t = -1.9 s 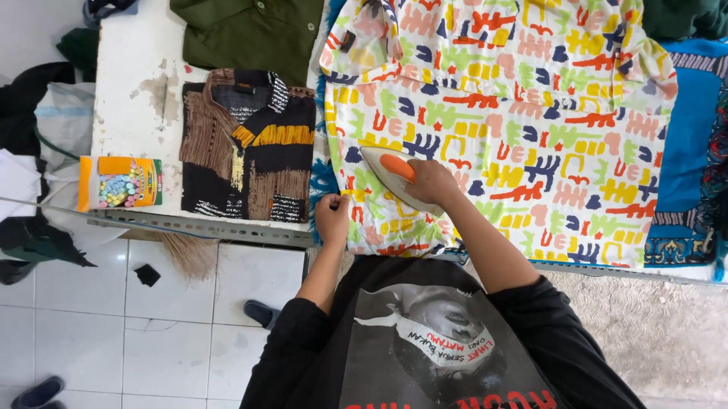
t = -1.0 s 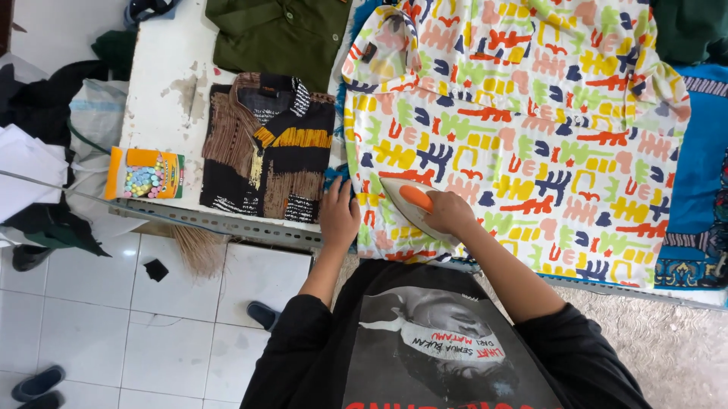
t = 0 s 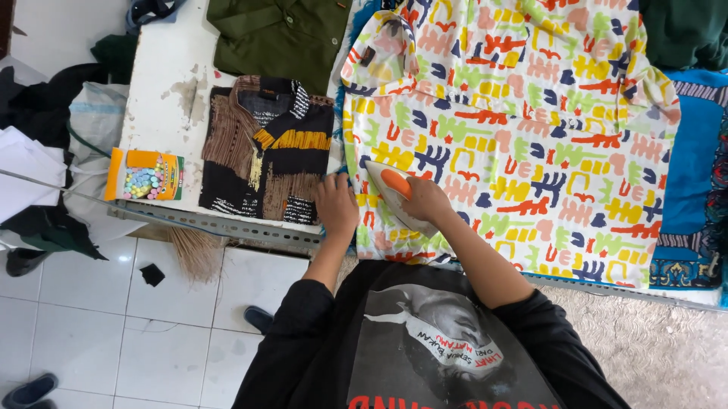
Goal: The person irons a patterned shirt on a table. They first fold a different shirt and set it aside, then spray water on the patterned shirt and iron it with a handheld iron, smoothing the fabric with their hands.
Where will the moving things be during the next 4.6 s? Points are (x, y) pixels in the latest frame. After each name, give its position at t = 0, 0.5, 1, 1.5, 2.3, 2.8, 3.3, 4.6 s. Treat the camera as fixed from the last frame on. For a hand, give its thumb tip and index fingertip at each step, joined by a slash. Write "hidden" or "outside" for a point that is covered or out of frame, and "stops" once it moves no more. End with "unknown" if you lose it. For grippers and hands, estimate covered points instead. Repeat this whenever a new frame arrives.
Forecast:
white iron with orange handle: (399, 195) (410, 209) (394, 195) (379, 152) (385, 162) (401, 193) (416, 196) (420, 169)
right hand: (406, 207)/(405, 190) (424, 221)/(421, 207) (408, 205)/(402, 190) (388, 154)/(384, 138) (395, 166)/(390, 152) (418, 204)/(411, 191) (428, 207)/(428, 191) (428, 182)/(430, 169)

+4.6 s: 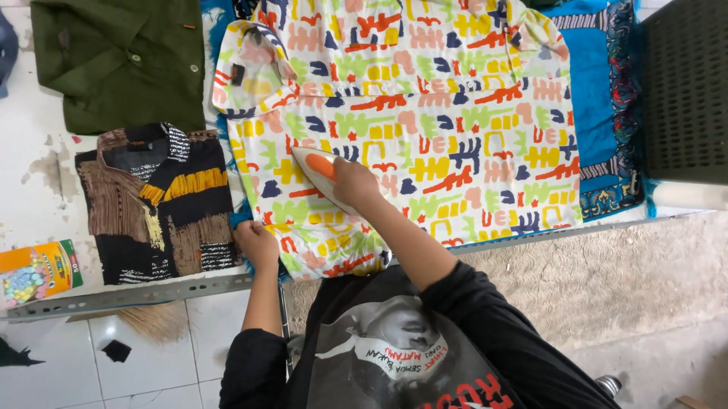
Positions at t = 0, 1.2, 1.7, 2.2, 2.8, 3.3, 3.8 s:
white iron with orange handle: (325, 177) (433, 152) (471, 134) (505, 175) (502, 217) (515, 227) (534, 145)
left hand: (255, 223)/(255, 224) (279, 128)/(263, 110) (280, 131)/(262, 108) (300, 144)/(277, 121) (388, 266)/(379, 231) (391, 265)/(376, 229) (408, 211)/(393, 188)
right hand: (337, 188)/(336, 174) (431, 150)/(437, 148) (472, 118)/(483, 126) (515, 159)/(513, 174) (511, 209)/(523, 216) (519, 225)/(514, 228) (538, 152)/(554, 136)

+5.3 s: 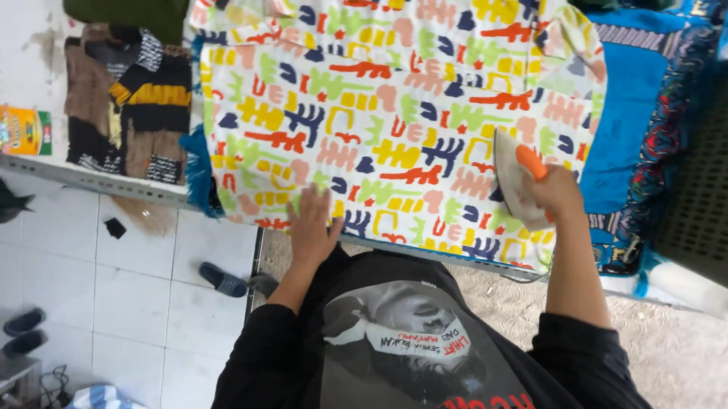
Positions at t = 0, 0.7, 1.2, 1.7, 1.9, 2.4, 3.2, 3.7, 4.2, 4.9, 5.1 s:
white iron with orange handle: (522, 178) (392, 248) (480, 324) (667, 223) (661, 232) (617, 231) stops
white shirt with colorful pattern: (398, 108) (390, 104) (377, 101) (383, 97) (384, 113) (397, 103) outside (462, 40) (432, 71) (421, 88) (422, 85)
left hand: (341, 218)/(328, 189) (249, 223)/(247, 223) (232, 230)/(242, 217) (221, 228)/(229, 218) (223, 230)/(225, 219) (234, 221)/(247, 218) outside (280, 158)/(284, 149) (297, 195)/(296, 190) (279, 203)/(265, 196) (327, 194)/(326, 172)
right hand: (521, 178)/(532, 189) (412, 252)/(425, 248) (511, 314)/(511, 324) (647, 226)/(669, 222) (627, 228)/(669, 229) (521, 254)/(560, 263) outside (699, 106)/(703, 105) (373, 194)/(387, 195) (404, 201)/(413, 209) (402, 181)/(412, 167)

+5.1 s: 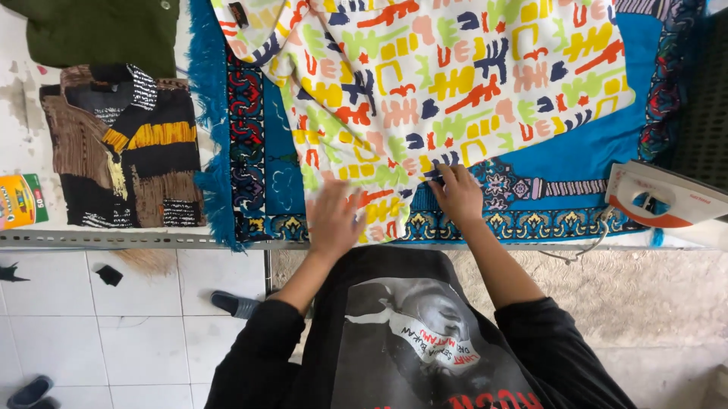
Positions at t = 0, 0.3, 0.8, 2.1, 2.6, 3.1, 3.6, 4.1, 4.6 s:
white shirt with colorful pattern: (438, 82) (437, 92) (448, 97) (441, 79) (441, 79) (441, 79) (441, 79) (441, 79) (437, 92)
left hand: (365, 208)/(362, 186) (410, 233)/(408, 226) (417, 253)/(411, 233) (358, 170)/(337, 137) (353, 175)/(348, 147) (354, 174)/(338, 141) (355, 184)/(336, 153) (351, 191)/(339, 163) (333, 219)/(313, 203)
right hand: (431, 180)/(440, 165) (445, 166)/(440, 165) (438, 181)/(428, 162) (367, 193)/(371, 153) (366, 161)/(360, 134) (360, 168)/(354, 136) (368, 217)/(368, 180) (373, 220)/(379, 180) (424, 212)/(435, 199)

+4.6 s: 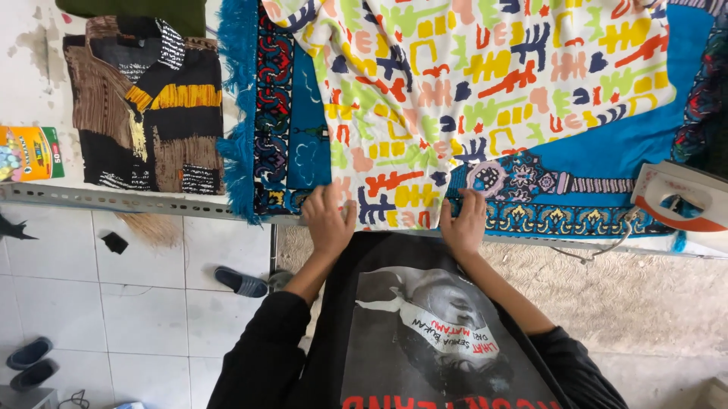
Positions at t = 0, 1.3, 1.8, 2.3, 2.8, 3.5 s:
white shirt with colorful pattern: (472, 77) (476, 58) (463, 56) (458, 62) (467, 53) (467, 53)
left hand: (353, 201)/(334, 184) (349, 97)/(350, 92) (361, 177)/(358, 178) (364, 208)/(352, 211) (401, 186)/(389, 155) (393, 124)/(390, 93)
right hand: (445, 201)/(458, 189) (482, 88)/(475, 83) (447, 178)/(450, 183) (444, 199)/(463, 195) (414, 180)/(434, 146) (430, 149)/(444, 120)

